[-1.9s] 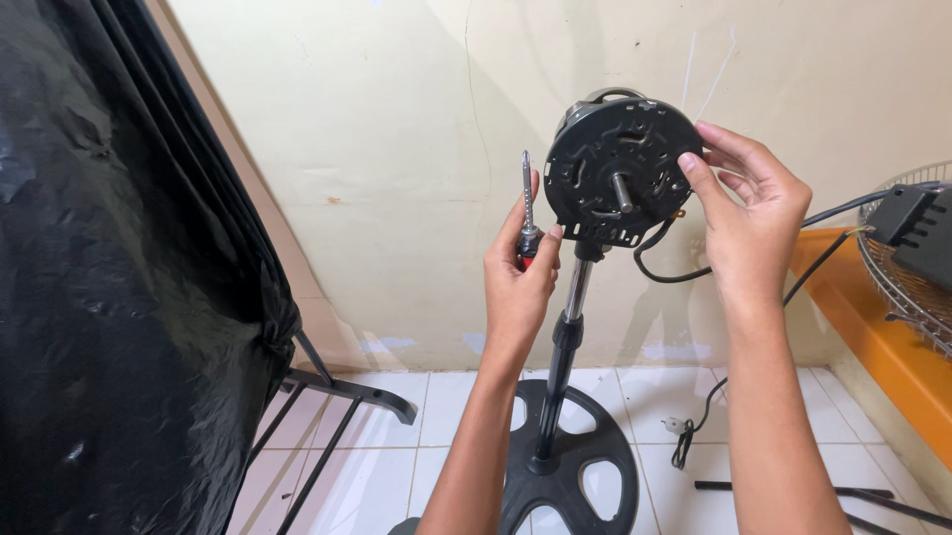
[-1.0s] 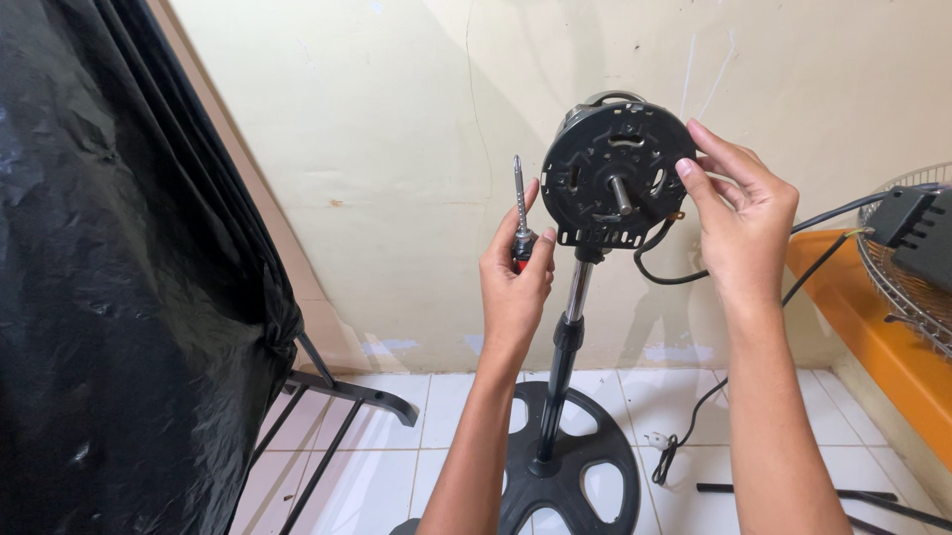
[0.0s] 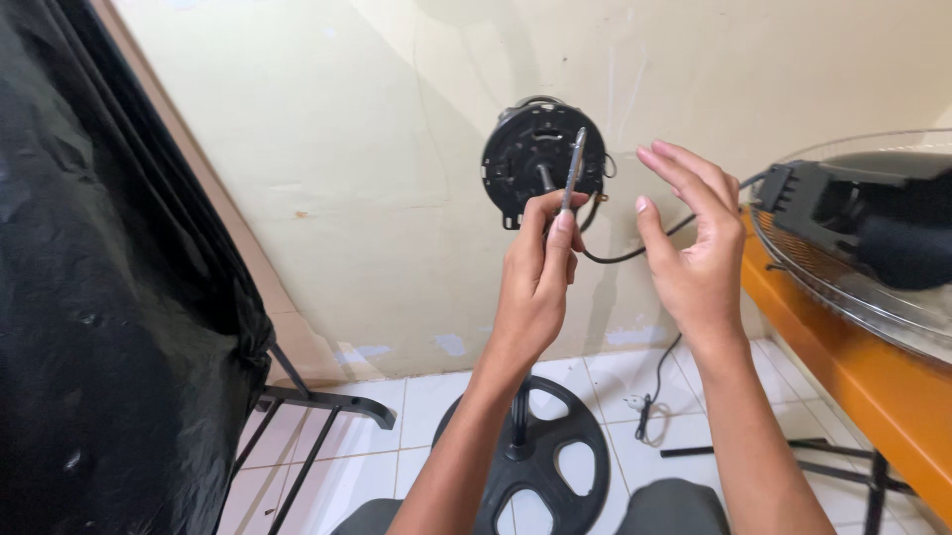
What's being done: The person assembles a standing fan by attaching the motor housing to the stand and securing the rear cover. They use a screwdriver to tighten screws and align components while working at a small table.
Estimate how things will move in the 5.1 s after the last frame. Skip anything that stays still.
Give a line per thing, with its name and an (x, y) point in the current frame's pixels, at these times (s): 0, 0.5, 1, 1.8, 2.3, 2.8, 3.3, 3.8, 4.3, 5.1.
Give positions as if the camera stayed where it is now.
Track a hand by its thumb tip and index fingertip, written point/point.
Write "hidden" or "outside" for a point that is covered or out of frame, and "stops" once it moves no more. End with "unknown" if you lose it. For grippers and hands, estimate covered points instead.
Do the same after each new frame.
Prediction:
screwdriver with red and black handle: (568, 201) (880, 272) outside (924, 366) (733, 319) (534, 279) (464, 251) (462, 252) (445, 260) (449, 267)
small metal screw: hidden outside outside outside (855, 270) (574, 228) (492, 211) stops
left hand: (565, 213)/(584, 196) (891, 288)/(894, 269) outside (921, 383)/(924, 349) (718, 347)/(767, 286) (533, 302)/(545, 245) (461, 270)/(471, 231) (459, 270)/(468, 237) (446, 274)/(453, 238) (450, 282)/(455, 245)
right hand: (641, 203)/(642, 154) (884, 296)/(908, 221) outside outside (840, 246)/(805, 234) (607, 209)/(592, 205) (511, 224)/(512, 214) (506, 217)/(511, 206) (518, 209)/(522, 199) (515, 217)/(516, 207)

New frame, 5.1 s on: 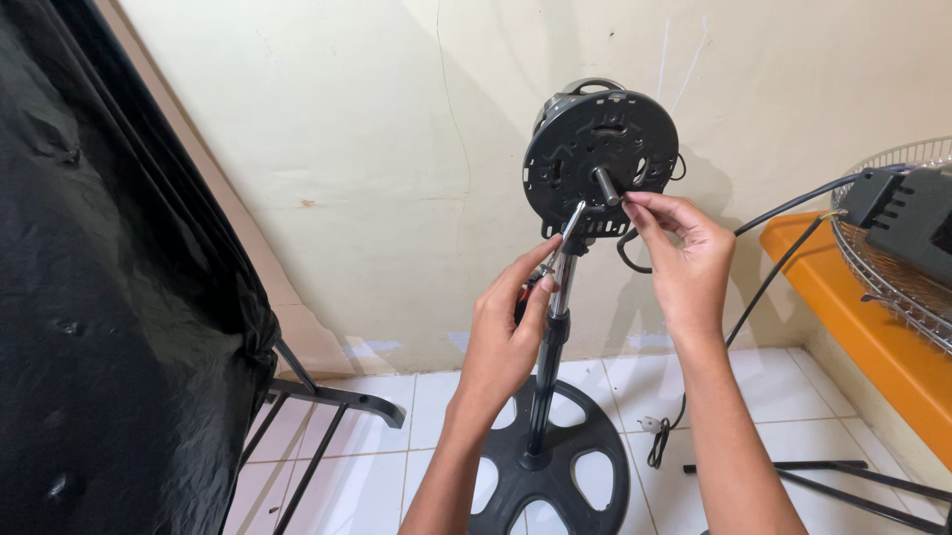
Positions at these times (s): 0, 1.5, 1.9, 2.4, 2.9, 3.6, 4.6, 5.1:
screwdriver with red and black handle: (547, 265) (547, 264) (550, 251) (540, 133) (554, 112) (549, 109) (567, 137) (553, 111)
round black motor cover plate: (599, 163) (599, 163) (611, 172) (626, 165) (627, 153) (624, 155) (630, 162) (621, 157)
left hand: (548, 283)/(557, 238) (551, 281)/(555, 237) (552, 268)/(557, 223) (589, 144)/(558, 133) (594, 125)/(571, 120) (592, 123)/(569, 114) (603, 149)/(578, 136) (589, 128)/(571, 118)
right hand: (631, 207)/(632, 195) (632, 209)/(636, 195) (648, 176)/(649, 164) (647, 151)/(647, 134) (650, 139)/(649, 122) (649, 130)/(641, 119) (653, 171)/(650, 150) (668, 143)/(661, 130)

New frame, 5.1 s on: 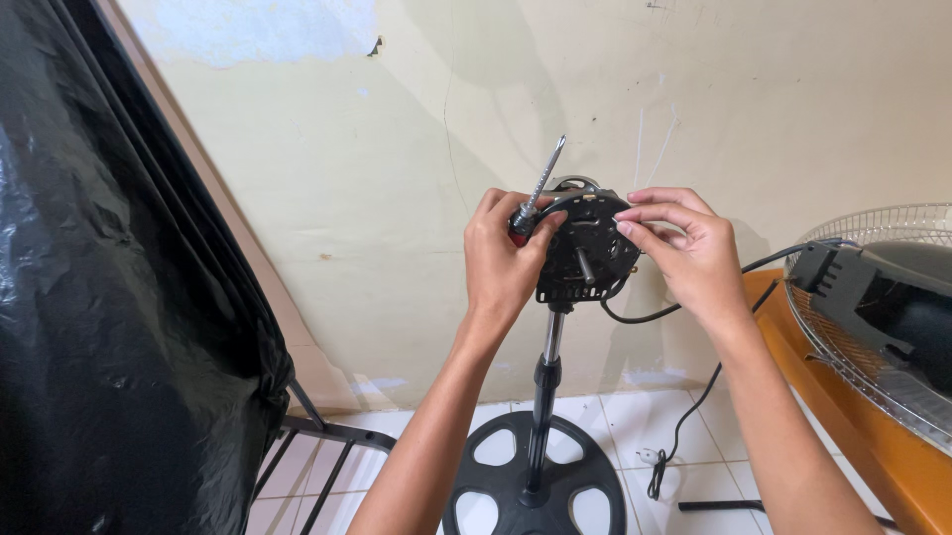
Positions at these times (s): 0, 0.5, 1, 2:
right hand: (626, 228)/(621, 217) (634, 243)/(628, 231) (617, 233)/(623, 221) (609, 239)/(620, 223)

